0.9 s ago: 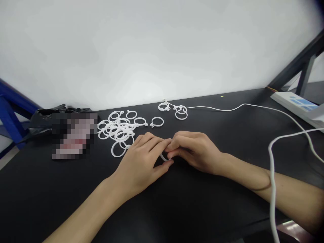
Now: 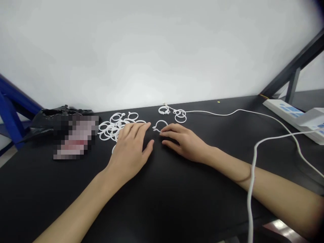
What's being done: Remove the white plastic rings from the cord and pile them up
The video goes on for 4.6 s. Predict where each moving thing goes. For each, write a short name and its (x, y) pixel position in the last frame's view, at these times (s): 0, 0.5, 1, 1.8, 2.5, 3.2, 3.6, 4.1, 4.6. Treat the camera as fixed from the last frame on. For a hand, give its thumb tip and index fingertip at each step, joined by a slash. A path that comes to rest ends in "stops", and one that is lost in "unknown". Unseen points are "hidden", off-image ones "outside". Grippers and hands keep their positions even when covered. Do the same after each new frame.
white plastic ring: (161, 126) (160, 146) (164, 157) (165, 159) (142, 139) hidden hidden hidden hidden
white plastic ring: (180, 119) (180, 119) (180, 119) (180, 119) (180, 118) (161, 139) (162, 158) (166, 151) (165, 152)
left hand: (152, 139)/(152, 125) (164, 152)/(163, 134) (166, 161)/(169, 150) (171, 162)/(168, 156) (147, 140)/(146, 125) (154, 139)/(157, 136) (159, 144)/(165, 140) (170, 155)/(167, 139) (170, 155)/(167, 146)
right hand: (164, 143)/(159, 137) (166, 163)/(169, 156) (166, 153)/(165, 152) (166, 153)/(174, 154) (176, 130)/(178, 124) (163, 169)/(158, 158) (165, 157)/(165, 152) (170, 147)/(169, 149) (170, 149)/(169, 152)

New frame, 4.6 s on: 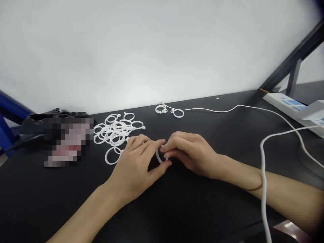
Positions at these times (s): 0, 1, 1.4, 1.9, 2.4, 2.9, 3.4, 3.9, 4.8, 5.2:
white plastic ring: (161, 155) (161, 152) (161, 152) (161, 152) (161, 153) (148, 142) (142, 138) (141, 134) stops
white plastic ring: (160, 108) (160, 108) (160, 108) (160, 108) (160, 108) (160, 108) (160, 108) (160, 108) (153, 138) (164, 143)
left hand: (167, 158)/(164, 148) (167, 156)/(163, 141) (166, 156)/(162, 142) (167, 155)/(164, 142) (166, 157)/(163, 145) (153, 145)/(150, 132) (143, 142)/(146, 130) (143, 142)/(147, 135) (147, 139)/(150, 126) (160, 148)/(162, 145)
right hand: (167, 152)/(166, 155) (166, 149)/(165, 150) (166, 149)/(165, 150) (165, 151)/(166, 151) (165, 151)/(166, 153) (166, 143)/(167, 141) (166, 144)/(167, 145) (157, 137)/(156, 129) (159, 144)/(155, 141) (166, 144)/(162, 146)

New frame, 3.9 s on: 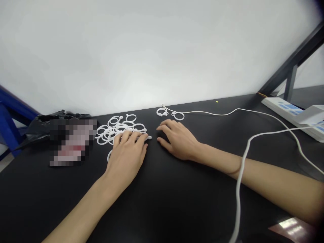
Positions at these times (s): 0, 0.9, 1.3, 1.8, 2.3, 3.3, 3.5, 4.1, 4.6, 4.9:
white plastic ring: (161, 111) (155, 139) (166, 144) (163, 141) (161, 145) (162, 151) (163, 151) (162, 154) stops
left hand: (145, 143)/(149, 136) (149, 140)/(152, 127) (162, 149)/(163, 147) (156, 144)/(158, 144) (155, 144)/(157, 142) (170, 159)/(162, 146) (171, 161)/(164, 146) (169, 161)/(165, 150) stops
right hand: (158, 138)/(157, 131) (160, 145)/(156, 142) (167, 145)/(163, 147) (166, 144)/(161, 137) (167, 146)/(160, 139) (166, 148)/(163, 145) (166, 148)/(164, 148) (166, 152)/(167, 155) (164, 153)/(165, 154) (164, 153)/(165, 153)

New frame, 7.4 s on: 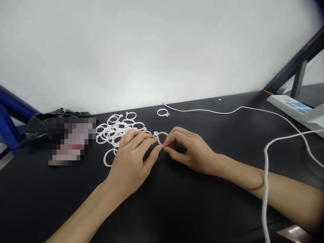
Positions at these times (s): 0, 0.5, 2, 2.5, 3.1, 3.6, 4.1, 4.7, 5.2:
white plastic ring: (163, 139) (157, 138) (161, 145) (161, 145) (161, 148) (152, 136) hidden hidden hidden
white plastic ring: (162, 112) (162, 112) (162, 112) (162, 112) (162, 112) (162, 112) (162, 112) (150, 140) (155, 152)
left hand: (158, 146)/(160, 144) (160, 148)/(162, 150) (166, 154)/(165, 158) (166, 155)/(165, 159) (168, 157)/(165, 160) (156, 144)/(156, 145) (135, 136)/(140, 128) (152, 146)/(156, 127) (164, 154)/(163, 136)
right hand: (167, 149)/(166, 148) (166, 151)/(167, 139) (167, 148)/(166, 147) (167, 148)/(168, 148) (169, 149)/(171, 153) (166, 144)/(165, 133) (169, 127)/(169, 116) (161, 142)/(160, 141) (170, 152)/(164, 149)

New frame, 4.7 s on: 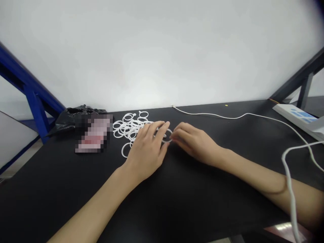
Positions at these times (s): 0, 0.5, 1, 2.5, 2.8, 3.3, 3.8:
white plastic ring: (167, 136) (174, 144) (178, 149) (176, 146) hidden hidden hidden
left hand: (167, 141)/(171, 125) (177, 148)/(176, 134) (182, 155)/(180, 140) (178, 151)/(179, 138) (154, 133)/(157, 121) (153, 134)/(151, 124) (156, 135)/(153, 125)
right hand: (174, 139)/(172, 139) (183, 146)/(178, 144) (184, 147)/(183, 151) (181, 150)/(179, 146) (180, 147)/(178, 138) (180, 149)/(178, 141) (181, 149)/(178, 141)

